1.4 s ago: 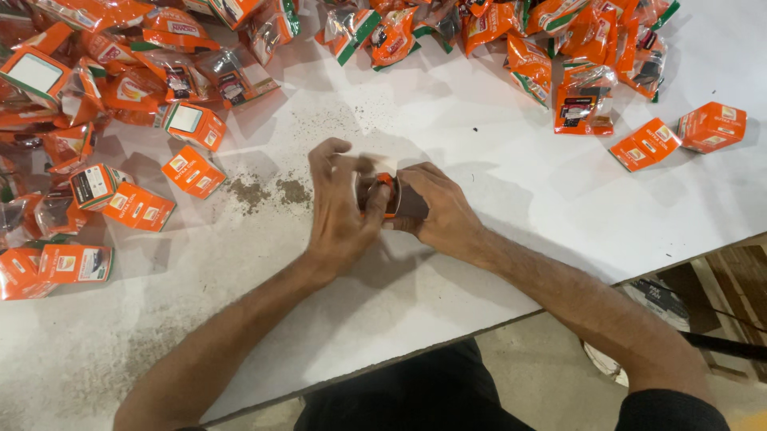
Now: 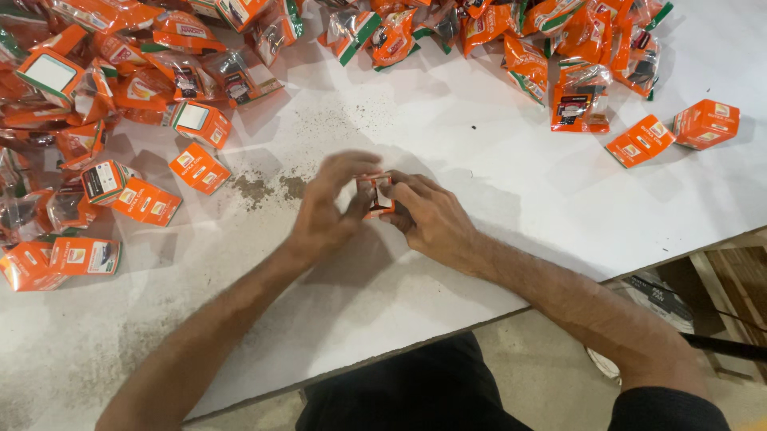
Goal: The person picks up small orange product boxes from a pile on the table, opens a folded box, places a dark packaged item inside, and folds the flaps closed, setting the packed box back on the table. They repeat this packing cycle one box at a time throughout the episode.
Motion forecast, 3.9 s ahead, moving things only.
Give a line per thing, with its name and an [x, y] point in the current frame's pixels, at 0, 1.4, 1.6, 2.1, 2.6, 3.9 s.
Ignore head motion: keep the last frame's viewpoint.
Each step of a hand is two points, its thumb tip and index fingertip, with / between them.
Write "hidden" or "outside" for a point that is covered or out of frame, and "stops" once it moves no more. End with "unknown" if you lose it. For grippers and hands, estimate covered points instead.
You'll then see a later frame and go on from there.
small orange box: [376, 195] [131, 278] stops
small orange box: hidden hidden [397, 162] [377, 191] [376, 192] [364, 197]
orange and clear plastic packet: [243, 79] [243, 79] [243, 79] [272, 83] [371, 209] [360, 194]
right hand: [385, 217]/[389, 192] [383, 215]/[399, 152] [394, 201]/[417, 132] [376, 226]/[375, 178] [386, 227]/[382, 193] [378, 229]/[377, 183]

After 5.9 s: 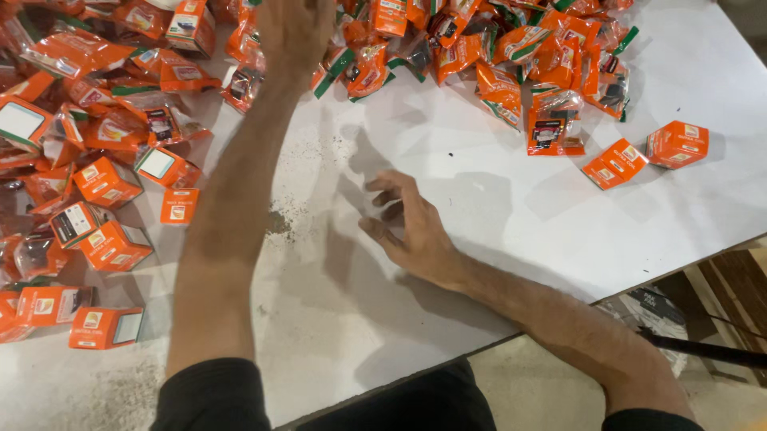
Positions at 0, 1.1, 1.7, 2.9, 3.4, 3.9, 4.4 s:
orange and clear plastic packet: [332, 66] [344, 224] [359, 212] hidden hidden hidden hidden
left hand: outside/[317, 5] [338, 226]/[314, 232] [372, 224]/[365, 212] [353, 203]/[355, 206] [356, 235]/[359, 213] [345, 240]/[352, 219] [174, 192]/[138, 153]
right hand: [366, 222]/[382, 173] [366, 244]/[365, 205] [366, 245]/[369, 207] [371, 241]/[366, 205] [369, 237]/[386, 204] [367, 236]/[380, 194] [359, 243]/[364, 189]

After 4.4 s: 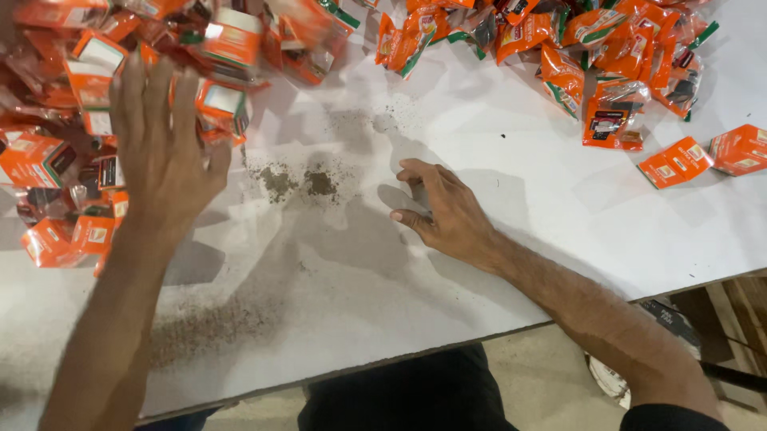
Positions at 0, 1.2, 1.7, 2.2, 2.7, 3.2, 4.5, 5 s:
small orange box: hidden [452, 133] [423, 177] [411, 180] [410, 184] [407, 183] [219, 199] [219, 199]
small orange box: hidden [324, 105] [324, 105] [324, 105] [324, 105] [324, 105] [324, 105] [427, 146]
orange and clear plastic packet: [401, 43] hidden [386, 115] [403, 190] [400, 188] [398, 188] hidden hidden
left hand: [221, 146]/[194, 102] [388, 40]/[394, 3] [384, 142]/[392, 122] [395, 215]/[404, 183] [401, 186]/[383, 153] [380, 181]/[392, 178] [321, 155]/[302, 129] [386, 86]/[413, 62]
right hand: [393, 217]/[406, 164] [432, 169]/[449, 128] [407, 212]/[418, 169] [401, 218]/[411, 171] [402, 220]/[415, 168] [406, 216]/[405, 180] [397, 208]/[425, 143] [425, 169]/[432, 127]

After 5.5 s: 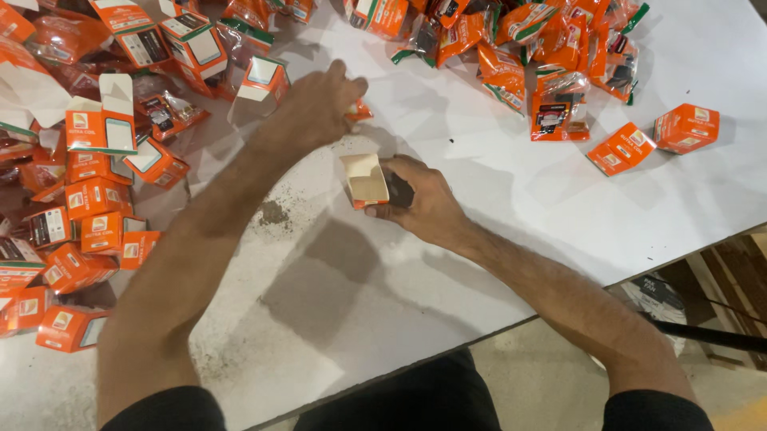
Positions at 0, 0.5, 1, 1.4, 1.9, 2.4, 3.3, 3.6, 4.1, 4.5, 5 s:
small orange box: [366, 182] [364, 196] [360, 196] [358, 197] [362, 204] [366, 202] [143, 207] stops
small orange box: [260, 84] [260, 84] [260, 84] [260, 84] [260, 84] [260, 84] [376, 167] [380, 173] [369, 202] [368, 194] [360, 189]
orange and clear plastic packet: [357, 110] [363, 203] [358, 191] [354, 192] hidden hidden hidden hidden hidden hidden hidden
orange and clear plastic packet: [417, 41] [417, 41] [417, 41] [417, 41] [417, 41] [417, 41] [420, 40] [409, 75] [373, 206] [372, 200] [359, 187]
left hand: [350, 117]/[356, 87] [365, 220]/[363, 193] [360, 197]/[341, 172] [349, 203]/[352, 194] [351, 205]/[362, 184] [361, 218]/[356, 212] [396, 45]/[422, 17] [403, 91]/[415, 65] [369, 218]/[362, 195] [369, 201]/[365, 183] [369, 183]/[362, 166]
right hand: [369, 214]/[372, 170] [372, 227]/[377, 187] [366, 228]/[371, 176] [369, 225]/[367, 186] [369, 223]/[384, 193] [373, 221]/[394, 184] [375, 188]/[392, 146] [377, 196]/[388, 151] [369, 226]/[377, 191] [367, 223]/[372, 188] [372, 217]/[380, 168]

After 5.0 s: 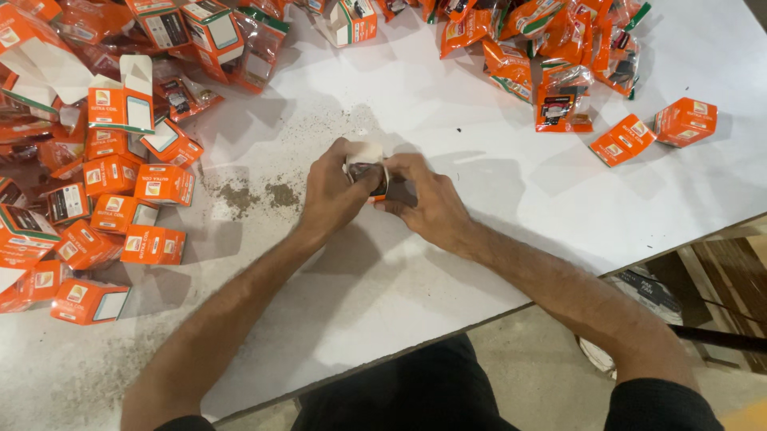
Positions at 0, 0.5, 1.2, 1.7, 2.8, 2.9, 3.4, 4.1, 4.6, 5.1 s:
small orange box: [367, 177] [368, 180] [376, 181] [194, 161] stops
small orange box: [352, 22] [352, 22] [352, 22] [352, 22] [434, 133] [407, 152] [377, 179] [376, 180] [373, 182] [366, 184]
orange and clear plastic packet: [466, 31] [466, 31] [466, 31] [466, 31] [447, 73] [396, 96] [360, 178] [370, 183] [371, 173] [363, 188]
left hand: [374, 173]/[367, 157] [365, 175]/[366, 164] [369, 200]/[362, 199] [318, 89]/[312, 57] [426, 94]/[435, 73] [380, 105]/[385, 87] [358, 202]/[345, 206] [357, 199]/[363, 180] [371, 184]/[358, 152] [345, 185]/[362, 175]
right hand: [377, 207]/[386, 158] [378, 205]/[377, 177] [379, 202]/[397, 172] [371, 187]/[400, 127] [396, 171]/[426, 124] [383, 186]/[402, 138] [374, 206]/[394, 164] [374, 217]/[387, 174] [375, 213]/[393, 164] [376, 210]/[371, 171]

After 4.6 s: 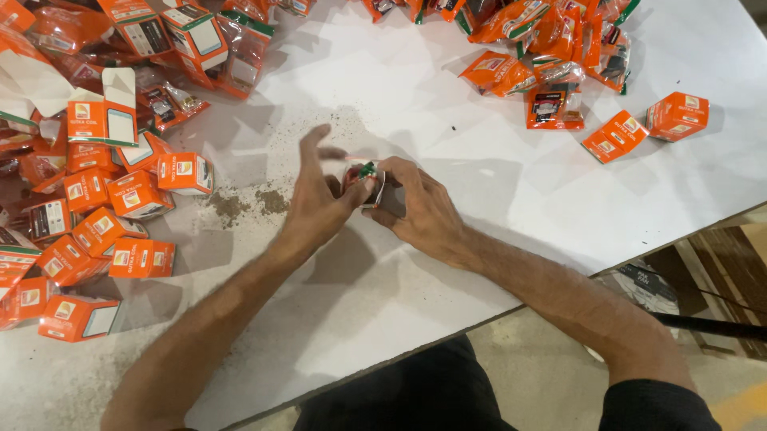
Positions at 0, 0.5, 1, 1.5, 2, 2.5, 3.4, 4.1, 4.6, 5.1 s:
small orange box: [364, 186] [359, 187] [362, 194] [365, 189] [278, 196] [180, 204] stops
small orange box: [102, 121] [102, 121] [102, 121] [102, 121] [102, 121] [117, 95] [371, 175] [365, 185] [358, 181] [358, 184]
small orange box: [198, 37] [198, 37] [198, 37] [198, 37] [198, 37] [198, 37] [276, 79] [211, 111] stops
orange and clear plastic packet: [362, 177] [355, 192] hidden hidden hidden hidden hidden hidden hidden hidden
orange and clear plastic packet: [243, 54] [243, 54] [243, 54] [243, 54] [243, 54] [243, 54] [316, 136] [375, 185] [358, 176] hidden
left hand: [364, 186]/[350, 153] [337, 188]/[355, 177] [354, 212]/[359, 174] [361, 205]/[361, 199] [313, 197]/[317, 167] [157, 114]/[110, 83] [312, 140]/[302, 122] [367, 189]/[366, 175] [359, 174]/[354, 159] [347, 174]/[348, 167]
right hand: [369, 215]/[385, 165] [369, 212]/[363, 172] [373, 213]/[381, 183] [369, 213]/[385, 179] [372, 210]/[385, 150] [364, 209]/[365, 157] [374, 205]/[378, 161] [367, 216]/[371, 169] [378, 209]/[371, 164] [377, 212]/[365, 172]

